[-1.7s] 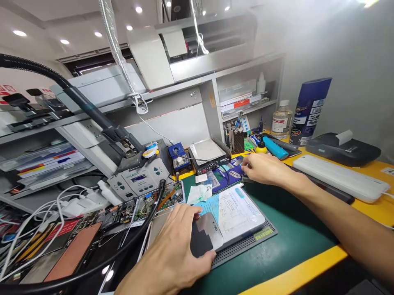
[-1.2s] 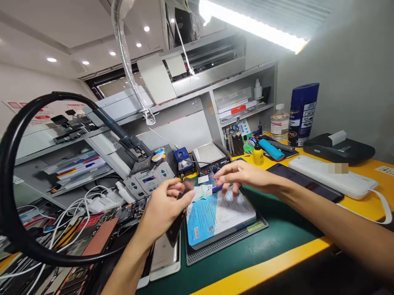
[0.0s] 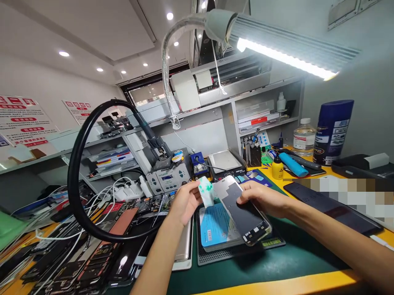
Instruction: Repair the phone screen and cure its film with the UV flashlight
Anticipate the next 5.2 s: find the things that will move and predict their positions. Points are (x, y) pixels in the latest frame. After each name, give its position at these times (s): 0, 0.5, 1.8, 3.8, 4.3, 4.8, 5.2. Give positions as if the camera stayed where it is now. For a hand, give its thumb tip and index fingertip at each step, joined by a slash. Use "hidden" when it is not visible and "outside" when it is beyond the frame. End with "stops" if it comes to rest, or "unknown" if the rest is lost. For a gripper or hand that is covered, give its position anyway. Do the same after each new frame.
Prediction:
black phone screen panel: (241, 210) (240, 218) (234, 214) (240, 219) (241, 224) (243, 230) (245, 228)
white wipe with green stains: (206, 192) (213, 201) (211, 204) (211, 210) (213, 229) (211, 233) (214, 236)
left hand: (201, 179)/(204, 180) (211, 191)/(212, 188) (204, 188)/(211, 197) (208, 196)/(211, 206) (214, 221)/(214, 225) (213, 224)/(211, 228) (216, 224)/(214, 229)
right hand: (229, 194)/(234, 202) (235, 210)/(239, 212) (229, 206)/(237, 216) (234, 212)/(248, 218) unknown

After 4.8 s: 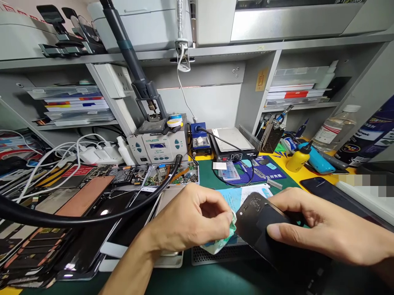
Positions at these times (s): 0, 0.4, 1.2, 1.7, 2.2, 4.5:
black phone screen panel: (280, 244) (293, 247) (291, 231) (281, 210) (277, 208) (262, 177)
white wipe with green stains: (222, 236) (225, 241) (230, 228) (233, 215) (222, 175) (222, 175)
left hand: (230, 227)/(227, 233) (234, 227)/(231, 233) (241, 201)/(230, 211) (240, 192)/(238, 207) (213, 178)/(212, 159) (240, 172)/(233, 174)
right hand: (269, 233)/(275, 238) (272, 237)/(297, 241) (270, 211)/(274, 222) (273, 194)/(277, 203) (272, 195)/(280, 204) (305, 168)/(298, 164)

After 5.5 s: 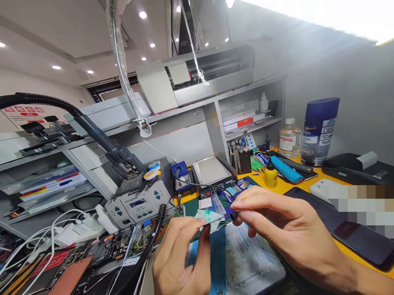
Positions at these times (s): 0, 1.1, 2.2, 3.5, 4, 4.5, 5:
black phone screen panel: (212, 223) (216, 221) (217, 223) (210, 235) (205, 228) (208, 238) (188, 249)
yellow needle-tip bottle: (270, 176) (270, 176) (270, 176) (270, 176) (270, 176) (263, 172) (252, 236)
left hand: (201, 231)/(207, 228) (200, 231)/(209, 230) (201, 233)/(211, 237) (199, 232)/(199, 232) (195, 225)/(198, 220) (197, 232)/(201, 223) (176, 248)/(184, 243)
right hand: (239, 213)/(232, 212) (237, 216)/(228, 207) (238, 215)/(230, 212) (226, 213)/(229, 215) (276, 152)/(283, 146) (255, 170)/(256, 169) (242, 229)/(240, 236)

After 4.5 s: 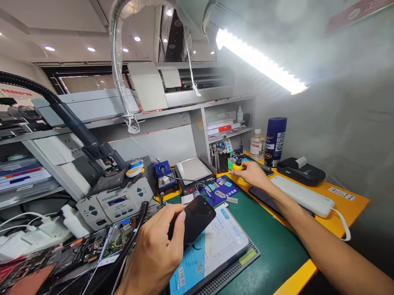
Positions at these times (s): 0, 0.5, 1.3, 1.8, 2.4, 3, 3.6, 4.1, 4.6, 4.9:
black phone screen panel: (193, 220) (176, 231) (177, 237) (180, 235) (179, 235) (178, 234) (178, 232) (178, 233) (179, 231) (175, 233)
yellow needle-tip bottle: (237, 170) (212, 212) (217, 218) (222, 216) (224, 218) (226, 184) (240, 170) stops
left hand: (184, 215)/(187, 209) (164, 232)/(172, 226) (166, 239)/(175, 232) (165, 238)/(173, 229) (165, 237)/(173, 230) (164, 236)/(172, 228) (165, 232)/(171, 225) stops
right hand: (231, 168)/(232, 168) (220, 207)/(218, 216) (222, 219)/(215, 214) (222, 219)/(218, 221) (221, 220)/(220, 223) (225, 177)/(227, 181) (237, 168)/(240, 165) (245, 151)/(247, 148) (190, 205)/(193, 208) (181, 239)/(180, 232)

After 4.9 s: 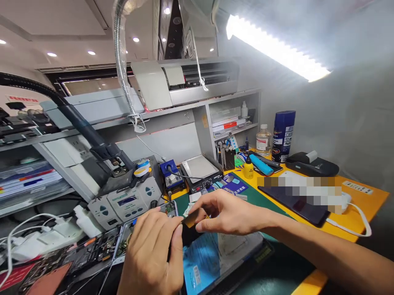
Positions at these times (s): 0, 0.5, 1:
black phone screen panel: (188, 229) (191, 220) (163, 231)
left hand: (175, 228)/(183, 222) (190, 222)/(194, 209) (178, 230)/(189, 211)
right hand: (195, 236)/(192, 229) (205, 212)/(204, 212) (211, 247)/(203, 234)

